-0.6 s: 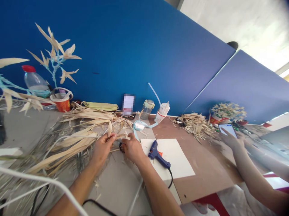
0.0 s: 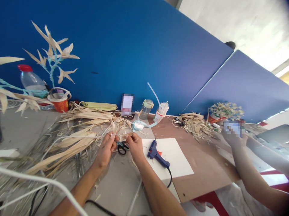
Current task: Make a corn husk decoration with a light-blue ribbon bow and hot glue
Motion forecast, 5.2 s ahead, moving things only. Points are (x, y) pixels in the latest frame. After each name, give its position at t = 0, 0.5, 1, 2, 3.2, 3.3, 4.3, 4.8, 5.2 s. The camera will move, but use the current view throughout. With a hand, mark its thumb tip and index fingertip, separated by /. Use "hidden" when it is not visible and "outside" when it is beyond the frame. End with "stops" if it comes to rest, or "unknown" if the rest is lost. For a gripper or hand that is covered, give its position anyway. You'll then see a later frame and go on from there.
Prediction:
blue hot glue gun: (156, 154) (156, 154) (156, 154) (156, 154) (156, 154) (156, 154) (153, 156) (154, 151) (172, 141)
corn husk leaf sprig: (113, 130) (119, 130) (121, 135) (121, 135) (113, 131) (112, 131) stops
left hand: (116, 135)/(118, 135) (119, 137)/(118, 134) (122, 139)/(120, 138) (124, 138)/(121, 140) (114, 134)/(111, 136) (112, 133)/(109, 135) stops
right hand: (126, 136)/(125, 138) (126, 135)/(126, 139) (125, 137)/(126, 141) (123, 139)/(125, 144) (130, 136)/(128, 137) (133, 135)/(130, 133) (148, 146)/(147, 143) (158, 157)/(156, 149) (164, 145)/(164, 143)

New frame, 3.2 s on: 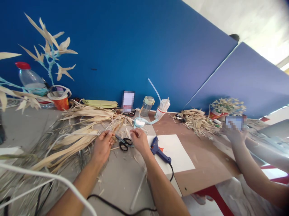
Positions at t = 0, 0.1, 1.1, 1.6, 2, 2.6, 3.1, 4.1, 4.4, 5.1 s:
blue hot glue gun: (158, 150) (158, 150) (154, 152) (155, 147) (173, 137) (130, 139) (142, 132) (141, 137) (142, 136) (145, 138)
corn husk leaf sprig: (114, 128) (113, 128) (112, 127) (111, 126) (112, 126) (106, 126) (118, 134) (129, 142) (126, 139) (119, 135)
left hand: (115, 131)/(112, 133) (114, 130)/(110, 132) (112, 130)/(110, 133) (112, 131)/(109, 133) (112, 131)/(109, 133) (107, 129)/(104, 129) (117, 137)/(115, 136) (124, 146)/(124, 143) (122, 144)/(120, 141) (117, 142)/(114, 140)
right hand: (131, 133)/(129, 134) (134, 132)/(132, 130) (150, 142)/(149, 139) (160, 153)/(157, 145) (166, 141)/(165, 139) (126, 147)/(125, 141) (133, 139)/(132, 134) (128, 140)/(129, 139) (130, 140)/(130, 136) (138, 148)/(136, 144)

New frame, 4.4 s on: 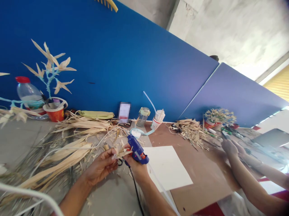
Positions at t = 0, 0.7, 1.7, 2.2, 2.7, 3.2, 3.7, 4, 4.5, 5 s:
blue hot glue gun: (137, 150) (140, 152) (139, 156) (138, 159) (136, 158) (136, 158) (135, 158) (135, 158) (141, 155) (142, 148)
corn husk leaf sprig: (121, 152) (114, 149) (115, 153) (116, 155) (116, 158) (116, 159) (116, 159) (116, 159) (117, 157) (115, 153)
left hand: (116, 158)/(115, 155) (111, 157)/(109, 154) (112, 156)/(110, 155) (113, 157)/(110, 157) (114, 157)/(111, 158) (114, 158)/(111, 158) (114, 158)/(112, 159) (115, 157)/(112, 158) (113, 156)/(110, 157) (109, 154)/(107, 153)
right hand: (124, 155)/(125, 150) (133, 163)/(131, 158) (136, 168)/(137, 163) (136, 169)/(139, 165) (135, 169)/(138, 165) (134, 169)/(133, 166) (134, 168)/(130, 163) (134, 168)/(130, 164) (137, 167)/(138, 165) (139, 157)/(139, 153)

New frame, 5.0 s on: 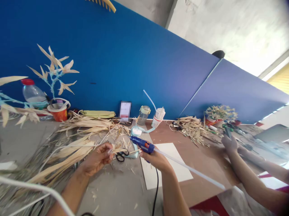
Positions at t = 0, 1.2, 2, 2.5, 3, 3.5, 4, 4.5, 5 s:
blue hot glue gun: (143, 145) (153, 160) stops
corn husk leaf sprig: (117, 149) (115, 150) (116, 148) (117, 148) (115, 144) (116, 143) (117, 142) (118, 143) (120, 145)
left hand: (112, 151)/(110, 150) (112, 153)/(111, 151) (114, 151)/(112, 149) (116, 150)/(112, 149) (116, 146)/(111, 144) (115, 148)/(113, 145) (115, 147)/(112, 144) (114, 144)/(112, 144) (115, 146)/(115, 147)
right hand: (140, 153)/(140, 150) (120, 156)/(118, 150) (117, 151)/(116, 152) (117, 150)/(116, 151) (118, 149)/(114, 150) (118, 150)/(113, 148) (119, 150)/(112, 147) (126, 138)/(123, 142) (124, 141)/(123, 147)

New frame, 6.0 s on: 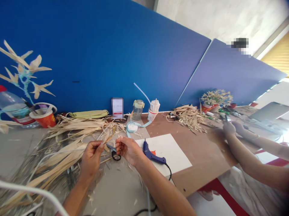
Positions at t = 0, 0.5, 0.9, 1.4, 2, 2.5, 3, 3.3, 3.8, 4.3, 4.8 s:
corn husk leaf sprig: (108, 139) (113, 143) (116, 146) (108, 141) (112, 142) (100, 138) (82, 133) (83, 133) (88, 134) (97, 137) (106, 139)
small corn husk piece: hidden hidden hidden hidden hidden hidden (103, 148) (103, 148) (107, 144) (111, 140) (110, 144)
left hand: (104, 143)/(101, 144) (110, 147)/(107, 147) (113, 149)/(109, 150) (107, 148)/(104, 147) (111, 150)/(110, 144) (102, 147)/(100, 145) (86, 142)/(84, 142) (87, 142)/(83, 142) (90, 142)/(87, 142) (97, 144)/(95, 144) (107, 146)/(106, 145)
right hand: (119, 136)/(117, 141) (118, 139)/(118, 143) (122, 137)/(123, 143) (126, 133)/(126, 138) (122, 137)/(121, 143) (128, 133)/(127, 138) (130, 134)/(128, 135) (121, 140)/(118, 136) (105, 150)/(108, 148) (116, 141)/(114, 145) (114, 146)/(110, 148)

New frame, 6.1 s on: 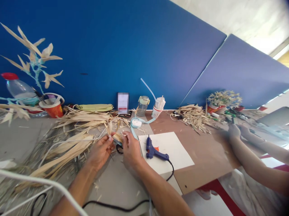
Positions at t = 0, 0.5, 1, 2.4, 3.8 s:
left hand: (115, 137)/(116, 133) (120, 142)/(119, 139) (120, 140)/(120, 139) (117, 138)/(116, 141) (119, 139)/(117, 138)
right hand: (124, 137)/(121, 133) (116, 142)/(117, 139) (122, 137)/(122, 141) (123, 136)/(123, 140) (120, 142)/(119, 142)

